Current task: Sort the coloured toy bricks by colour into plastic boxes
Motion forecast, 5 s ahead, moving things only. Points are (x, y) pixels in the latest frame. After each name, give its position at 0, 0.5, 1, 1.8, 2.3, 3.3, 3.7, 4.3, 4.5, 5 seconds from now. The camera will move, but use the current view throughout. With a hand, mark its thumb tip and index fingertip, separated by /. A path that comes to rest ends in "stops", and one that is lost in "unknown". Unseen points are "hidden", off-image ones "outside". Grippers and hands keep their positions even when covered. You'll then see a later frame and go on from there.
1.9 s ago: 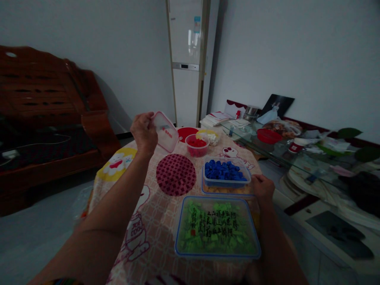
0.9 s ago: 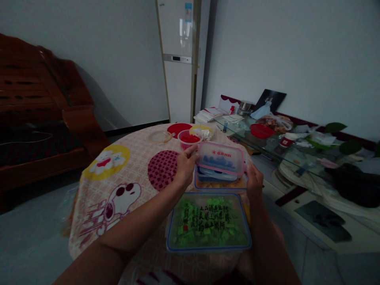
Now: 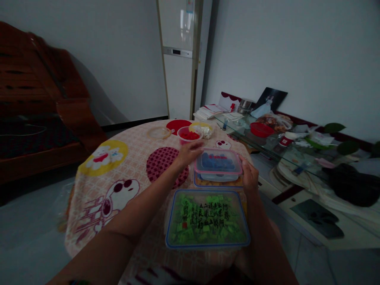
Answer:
left hand: (203, 151)/(204, 146) (206, 151)/(207, 148) (207, 151)/(209, 147) (208, 150)/(209, 148) (208, 150)/(209, 151) (223, 155)/(218, 153) stops
right hand: (245, 161)/(237, 156) (233, 172)/(234, 157) (236, 173)/(236, 158) (232, 176)/(234, 160) (231, 176)/(233, 159) (224, 177)/(230, 159) (222, 177)/(228, 160) (215, 177)/(227, 159) stops

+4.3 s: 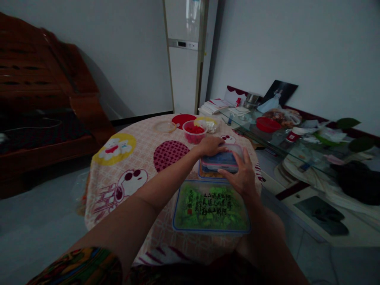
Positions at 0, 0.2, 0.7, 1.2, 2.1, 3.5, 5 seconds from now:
round tub of red bricks: (195, 131) (195, 131) (195, 131) (195, 131) (195, 131) (195, 131) (185, 149)
left hand: (227, 149)/(223, 145) (227, 148)/(224, 145) (227, 149)/(223, 146) (228, 148)/(224, 146) (224, 143)/(224, 140) (204, 152)/(200, 159) (185, 156)/(183, 157)
right hand: (219, 169)/(231, 152) (219, 169)/(232, 152) (218, 169)/(231, 154) (218, 168)/(221, 154) (245, 159)/(244, 151) (244, 157)/(242, 166) (246, 152)/(245, 161)

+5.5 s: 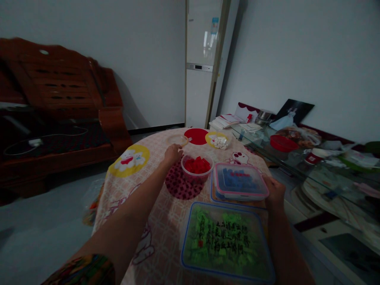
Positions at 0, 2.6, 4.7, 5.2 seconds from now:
round clear lid with yellow rim: (177, 140) (177, 140) (197, 160) (198, 162)
left hand: (182, 151)/(183, 150) (200, 138)/(201, 135) (180, 150)/(183, 152) (185, 155)/(187, 155)

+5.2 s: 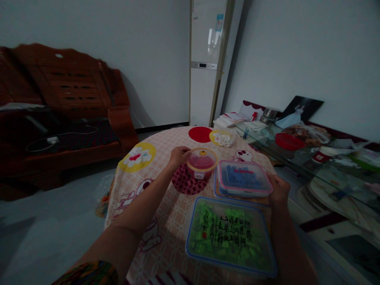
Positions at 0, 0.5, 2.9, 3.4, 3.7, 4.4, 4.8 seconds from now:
lidded box of green bricks with calligraphy: (230, 234) (230, 234) (230, 234) (240, 222) (260, 203) (264, 205) (264, 205)
left hand: (189, 152)/(191, 152) (190, 151)/(192, 149) (215, 181)/(218, 180) (214, 204)/(212, 187) unknown

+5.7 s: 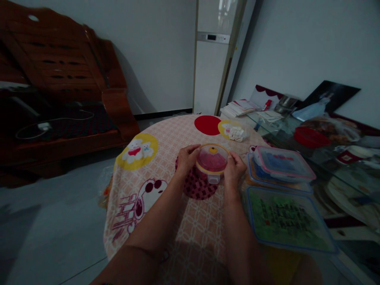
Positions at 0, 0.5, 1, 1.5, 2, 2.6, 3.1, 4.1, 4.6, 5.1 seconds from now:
round tub of red bricks: (213, 164) (212, 163) (212, 163) (211, 164) (209, 164) (209, 164) (206, 157) (193, 150) stops
round clear lid with yellow rim: (213, 158) (212, 159) (212, 158) (211, 158) (209, 160) (209, 160) (206, 152) (193, 145) stops
clear box of white bricks: (236, 132) (236, 132) (236, 132) (236, 132) (236, 132) (236, 132) (236, 132) (236, 132) (235, 136) (234, 140)
left hand: (199, 149)/(200, 145) (198, 149)/(197, 150) (198, 150)/(198, 148) (212, 144)/(216, 141) (215, 146)/(216, 146) (214, 146)/(216, 146) (202, 140)/(204, 141) (233, 138)/(233, 137) unknown
right hand: (230, 158)/(229, 152) (231, 158)/(228, 156) (231, 158)/(229, 155) (209, 166)/(216, 154) (208, 178)/(212, 154) (209, 177)/(212, 154) (213, 168)/(219, 149) (225, 164)/(223, 160) (228, 166)/(226, 161) (237, 164)/(238, 157)

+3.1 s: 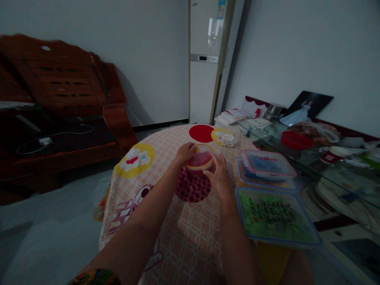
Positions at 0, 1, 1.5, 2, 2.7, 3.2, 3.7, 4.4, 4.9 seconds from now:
round tub of red bricks: (199, 162) (187, 156) stops
round clear lid with yellow rim: (199, 158) (186, 151) stops
clear box of white bricks: (226, 139) (226, 139) (225, 142) (225, 145) (200, 181) (195, 183) (194, 184) stops
left hand: (195, 146)/(197, 148) (224, 144)/(224, 143) unknown
right hand: (206, 172)/(210, 154) (217, 168)/(216, 164) (220, 169)/(218, 165) (227, 167)/(229, 161) (221, 165)/(221, 158) (213, 171)/(213, 168) (216, 177)/(215, 167) (215, 178)/(213, 169) (216, 174)/(213, 170)

